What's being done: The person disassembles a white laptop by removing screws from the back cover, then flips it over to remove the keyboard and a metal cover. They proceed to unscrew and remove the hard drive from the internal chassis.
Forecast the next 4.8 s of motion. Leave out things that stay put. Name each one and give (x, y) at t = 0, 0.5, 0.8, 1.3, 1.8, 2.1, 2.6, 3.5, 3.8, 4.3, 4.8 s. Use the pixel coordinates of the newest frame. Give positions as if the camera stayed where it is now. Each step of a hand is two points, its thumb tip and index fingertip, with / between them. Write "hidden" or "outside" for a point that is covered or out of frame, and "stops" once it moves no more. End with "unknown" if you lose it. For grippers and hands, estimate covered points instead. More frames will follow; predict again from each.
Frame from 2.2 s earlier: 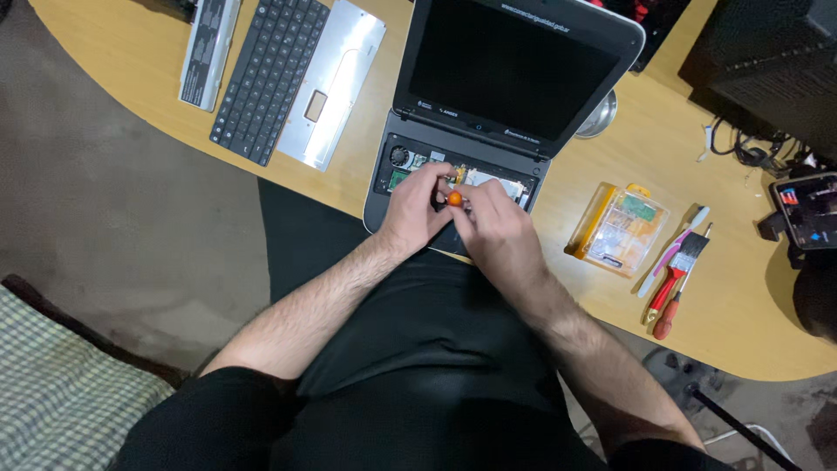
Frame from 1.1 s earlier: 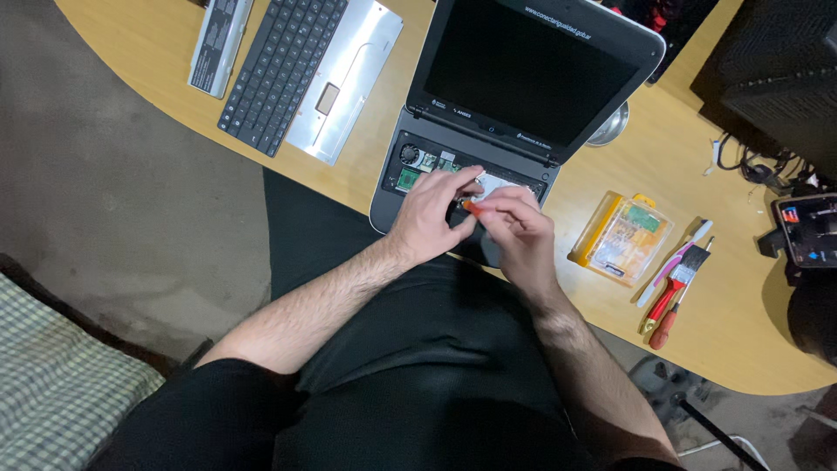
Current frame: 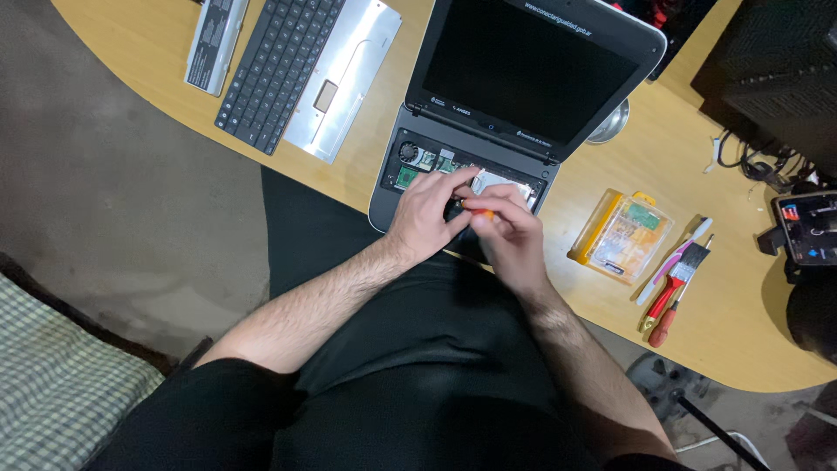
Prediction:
orange-handled screwdriver: (481, 212) (486, 207) (504, 199) (509, 200) (506, 215) (500, 222) (609, 175) (549, 204) (528, 187) (505, 159) (502, 161)
left hand: (470, 210)/(476, 170) (476, 211)/(473, 166) (454, 204)/(452, 182) (463, 204)/(463, 197) (468, 208)/(467, 206) (472, 214)/(468, 216) (470, 215)/(459, 214) (457, 190)/(461, 185) stops
right hand: (471, 214)/(467, 200) (472, 206)/(475, 190) (513, 192)/(510, 182) (525, 189)/(519, 185) (487, 212)/(484, 206) (474, 222)/(474, 216) (583, 159)/(583, 165) (565, 190)/(562, 179) (514, 186)/(549, 159) (491, 161)/(527, 133) (491, 159)/(522, 134)

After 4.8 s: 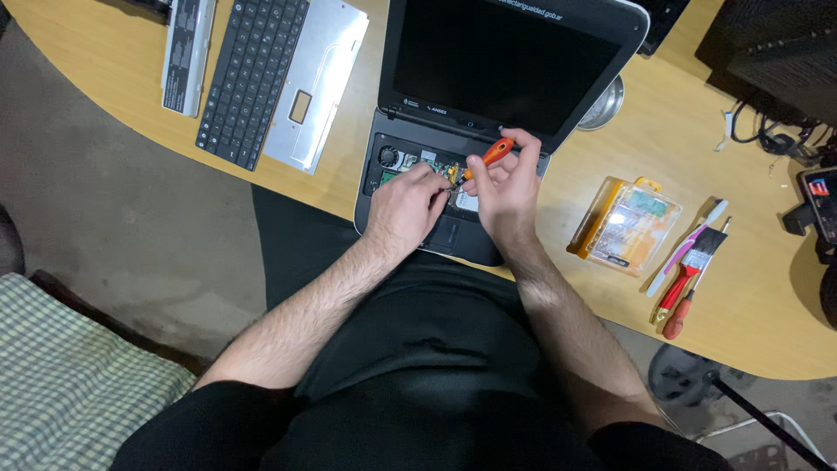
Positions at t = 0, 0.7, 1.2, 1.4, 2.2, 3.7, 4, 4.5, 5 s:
orange-handled screwdriver: (484, 161) (533, 179) (548, 195) (511, 192) (497, 198) (479, 235) (484, 231) stops
small wireless card with white label: (441, 193) (441, 193) (441, 193) (441, 193) hidden (450, 226) stops
left hand: (445, 194)/(446, 190) (451, 189)/(447, 188) (433, 201)/(437, 181) (437, 202)/(442, 181) (443, 200)/(444, 182) (444, 240)/(444, 217) (446, 239)/(447, 224) (451, 245)/(445, 216) (445, 241)/(445, 214)
right hand: (472, 160)/(502, 132) (517, 175)/(557, 148) (538, 192)/(563, 174) (502, 189)/(530, 175) (488, 194)/(511, 183) (456, 231)/(454, 235) (463, 227)/(455, 236) stops

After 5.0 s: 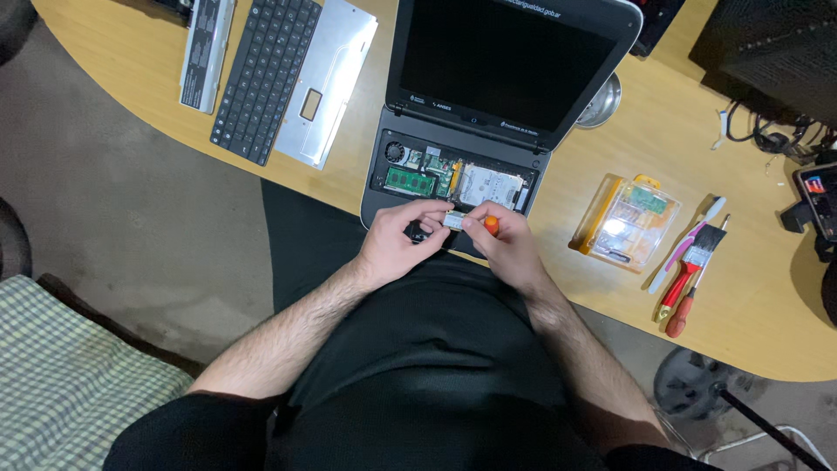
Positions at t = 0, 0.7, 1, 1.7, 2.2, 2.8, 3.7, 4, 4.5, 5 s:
orange-handled screwdriver: (492, 224) (481, 218) (477, 214) (575, 204) (576, 210) (507, 198) (476, 200) stops
small wireless card with white label: (455, 221) (323, 147) (308, 142) stops
left hand: (449, 231)/(450, 205) (316, 150)/(312, 142) (302, 147)/(296, 146) (411, 199)/(405, 201) (459, 189)/(459, 171) (446, 188)/(453, 178) (449, 195)/(456, 175) stops
right hand: (467, 222)/(461, 229) (452, 215)/(450, 212) (451, 210)/(450, 209) (564, 189)/(582, 182) (569, 197)/(586, 180) (479, 190)/(501, 189) (469, 209)/(478, 199) (472, 202)/(472, 189) (466, 197)/(465, 188) (464, 195)/(465, 187)

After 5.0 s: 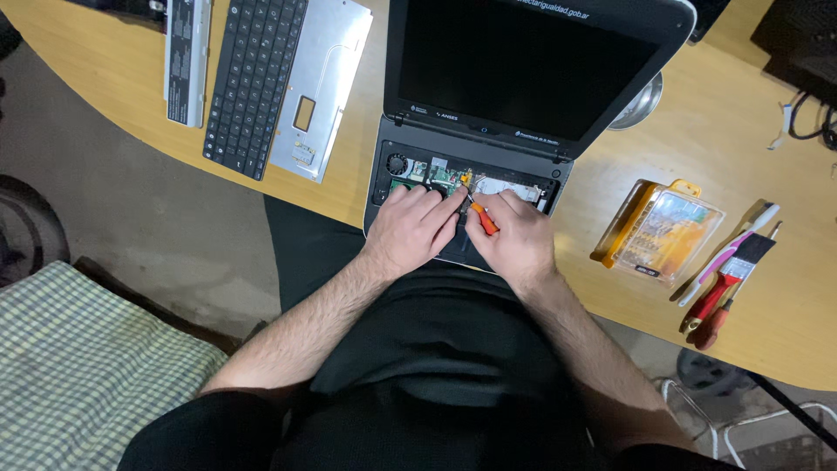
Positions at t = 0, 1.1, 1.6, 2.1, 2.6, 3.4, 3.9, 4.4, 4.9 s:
orange-handled screwdriver: (481, 215) (488, 218) (494, 189) (496, 190) (497, 192) (487, 217) (468, 221) (465, 221) (461, 220)
left hand: (456, 216)/(466, 193) (459, 217)/(471, 193) (471, 213)/(476, 181) (472, 213)/(475, 179) (471, 214)/(475, 178) (457, 201)/(457, 184) (454, 202)/(456, 195) (449, 203)/(460, 191) (451, 204)/(462, 188)
right hand: (474, 208)/(475, 201) (480, 214)/(482, 204) (490, 190)/(486, 179) (482, 186)/(484, 177) (479, 187)/(480, 177) (480, 215)/(484, 206) (463, 214)/(474, 205) (463, 205)/(472, 197) (464, 204)/(474, 196)

